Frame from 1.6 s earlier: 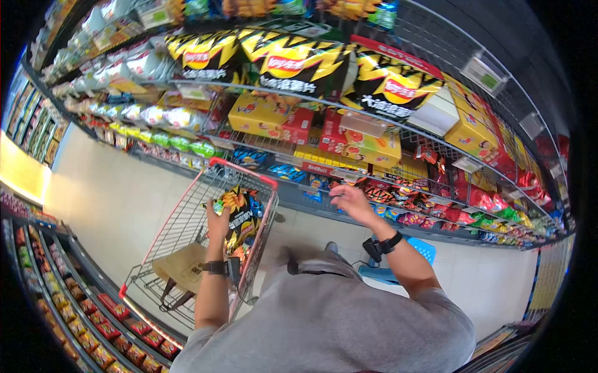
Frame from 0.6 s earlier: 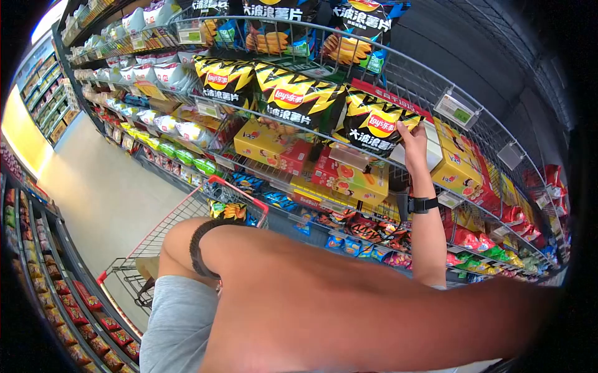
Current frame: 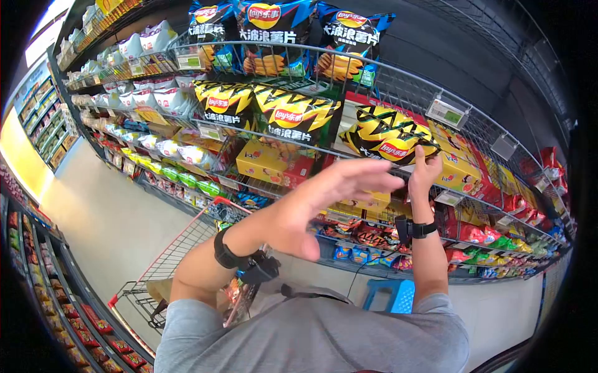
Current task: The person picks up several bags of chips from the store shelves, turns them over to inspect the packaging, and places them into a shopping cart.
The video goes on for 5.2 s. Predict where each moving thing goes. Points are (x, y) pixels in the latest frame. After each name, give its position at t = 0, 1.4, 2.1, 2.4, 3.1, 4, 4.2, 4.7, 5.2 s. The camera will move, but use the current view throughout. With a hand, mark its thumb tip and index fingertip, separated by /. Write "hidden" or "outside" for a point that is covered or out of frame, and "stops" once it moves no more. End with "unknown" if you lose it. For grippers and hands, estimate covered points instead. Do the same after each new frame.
yellow and black Lay's chip bag: (391, 140) (341, 249) (369, 232) (353, 240) (368, 243) (360, 246) (351, 248) (316, 248) (275, 257)
left hand: (310, 270)/(384, 158) (337, 247)/(325, 234) (374, 249)/(359, 228) (358, 245)/(349, 236) (370, 254)/(358, 236) (364, 264)/(344, 241) (354, 266)/(333, 243) (316, 263)/(299, 244) (252, 251)/(260, 253)
right hand: (419, 146)/(424, 143) (368, 240)/(361, 235) (386, 241)/(394, 220) (397, 240)/(396, 224) (395, 241)/(390, 231) (390, 254)/(383, 230) (380, 257)/(373, 233) (345, 248)/(336, 232) (286, 241)/(279, 244)

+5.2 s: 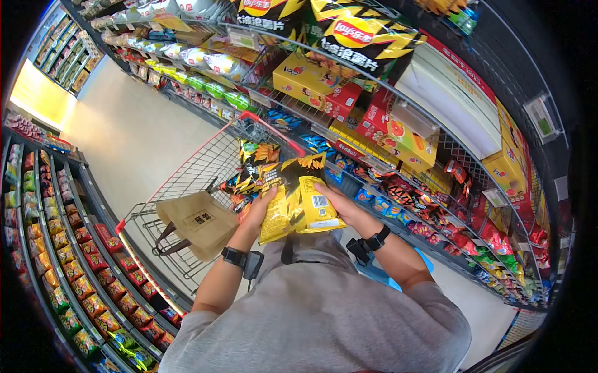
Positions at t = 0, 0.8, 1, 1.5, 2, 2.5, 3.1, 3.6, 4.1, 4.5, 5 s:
yellow and black Lay's chip bag: (298, 197) (249, 175) (227, 183) (227, 195) (217, 207) (221, 213) stops
yellow and black Lay's chip bag: (358, 39) (358, 39) (358, 39) (358, 39) (358, 39) (358, 39) (364, 36) (398, 48) (444, 153) (433, 212) (414, 221)
left hand: (274, 188)/(283, 190) (231, 183)/(224, 172) (197, 185)/(219, 184) (208, 201)/(212, 199) (208, 213)/(206, 213) (93, 226)/(101, 237) unknown
right hand: (316, 186)/(306, 186) (245, 184)/(255, 157) (240, 176)/(244, 160) (235, 204)/(238, 184) (271, 169)/(270, 163) (407, 58)/(432, 48) (398, 48)/(403, 49) (444, 83)/(453, 81) (499, 183)/(509, 171) (466, 221)/(467, 212) (447, 233)/(451, 212)

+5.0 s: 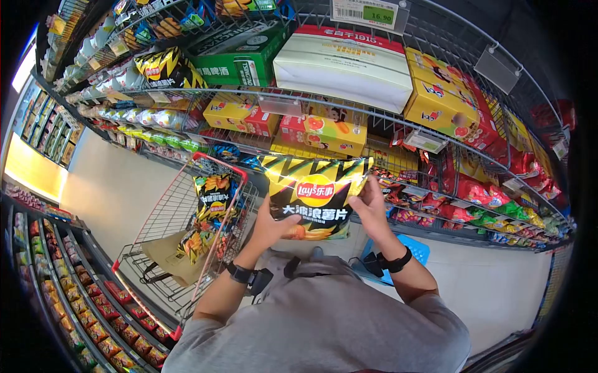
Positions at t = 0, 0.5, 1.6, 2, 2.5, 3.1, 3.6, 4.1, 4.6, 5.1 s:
yellow and black Lay's chip bag: (315, 198) (309, 214) (305, 209) (279, 215) (299, 234) (298, 236) (289, 230) (279, 223) (250, 217) (200, 207)
left hand: (298, 217)/(286, 188) (294, 220)/(293, 213) (302, 237)/(283, 209) (275, 229)/(265, 216) (282, 252)/(271, 223) (282, 247)/(269, 225) (255, 220)/(261, 215) (261, 233)/(264, 227) (234, 227)/(238, 223) (190, 221)/(194, 218)
right hand: (349, 197)/(355, 175) (330, 216)/(327, 207) (308, 229)/(319, 204) (315, 233)/(316, 206) (322, 231)/(322, 213) (320, 235)/(321, 216) (308, 238)/(304, 222) (295, 218)/(287, 220) (259, 211)/(256, 211) (198, 202)/(203, 199)

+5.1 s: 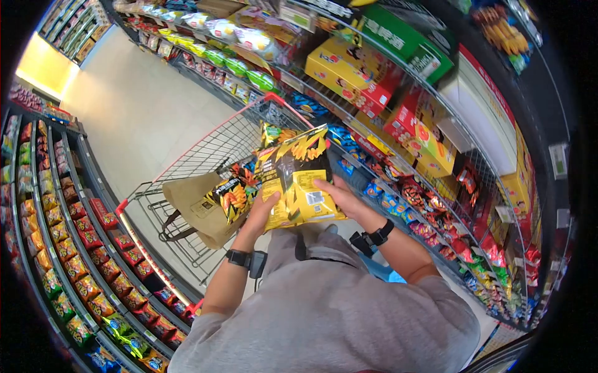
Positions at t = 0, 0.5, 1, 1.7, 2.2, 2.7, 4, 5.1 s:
yellow and black Lay's chip bag: (297, 180) (222, 163) (226, 172) stops
yellow and black Lay's chip bag: outside outside outside (272, 140) (288, 179) (285, 172) (273, 174) (284, 180)
left hand: (277, 193)/(276, 186) (216, 182)/(202, 168) (249, 201)/(248, 192) (239, 194)/(214, 149) (250, 182)/(250, 166) (255, 180)/(250, 168) (243, 192)/(240, 168) (242, 181)/(255, 179)
right hand: (316, 183)/(312, 174) (358, 67)/(363, 55) outside (316, 101)/(312, 97) (313, 164)/(304, 141) (292, 163)/(290, 161) (286, 158)/(291, 138) (289, 176)/(283, 171)

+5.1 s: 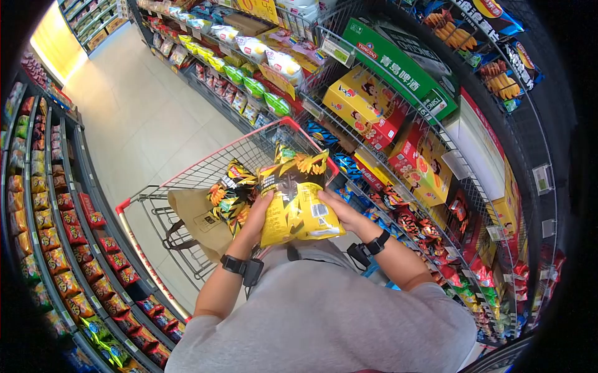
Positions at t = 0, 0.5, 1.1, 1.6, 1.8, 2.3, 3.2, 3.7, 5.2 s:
yellow and black Lay's chip bag: (296, 200) (295, 202) (301, 196) (289, 157) (267, 155) (263, 151) stops
blue and black Lay's chip bag: hidden hidden hidden hidden hidden (281, 204) (292, 185) (409, 235) (429, 226)
left hand: (271, 194)/(279, 194) (277, 196)/(286, 200) (274, 195)/(282, 195) (261, 220)/(263, 221) (256, 222)/(259, 224) (264, 194)/(261, 192) (276, 189)/(278, 187) (405, 203)/(406, 201) (428, 215)/(423, 195)
right hand: (319, 192)/(308, 188) (320, 190)/(304, 195) (316, 185)/(312, 183) (300, 155)/(307, 135) (302, 170)/(302, 162) (351, 225)/(349, 221) (360, 224)/(358, 220) (425, 247)/(418, 224) (436, 231)/(432, 224)

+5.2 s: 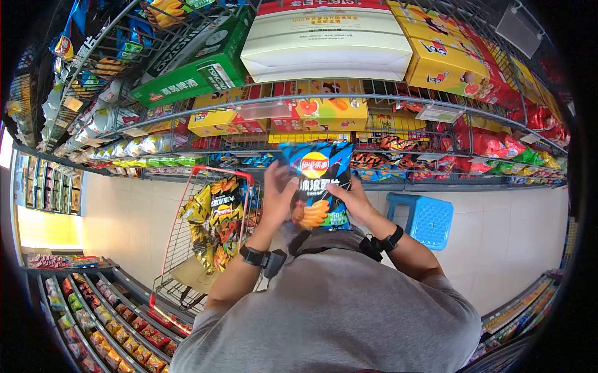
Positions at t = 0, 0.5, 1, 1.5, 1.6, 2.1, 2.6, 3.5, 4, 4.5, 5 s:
blue and black Lay's chip bag: (317, 186) (297, 179) (325, 188) (314, 189) (312, 189) (290, 182) (220, 173) (169, 143) (179, 140) stops
left hand: (296, 180)/(280, 163) (298, 183)/(282, 169) (323, 206)/(306, 171) (297, 183)/(289, 177) (297, 182)/(290, 176) (273, 189)/(256, 177) (214, 177)/(210, 171) (152, 145)/(151, 137) (159, 141)/(159, 137) (167, 142)/(167, 143) (181, 171)/(184, 171)
right hand: (329, 186)/(330, 175) (328, 194)/(329, 163) (342, 163)/(341, 161) (327, 184)/(319, 190) (326, 183)/(318, 189) (295, 186)/(298, 171) (233, 182)/(238, 157) (173, 145)/(176, 132) (186, 142)/(190, 129) (192, 136)/(196, 134) (210, 161)/(211, 159)

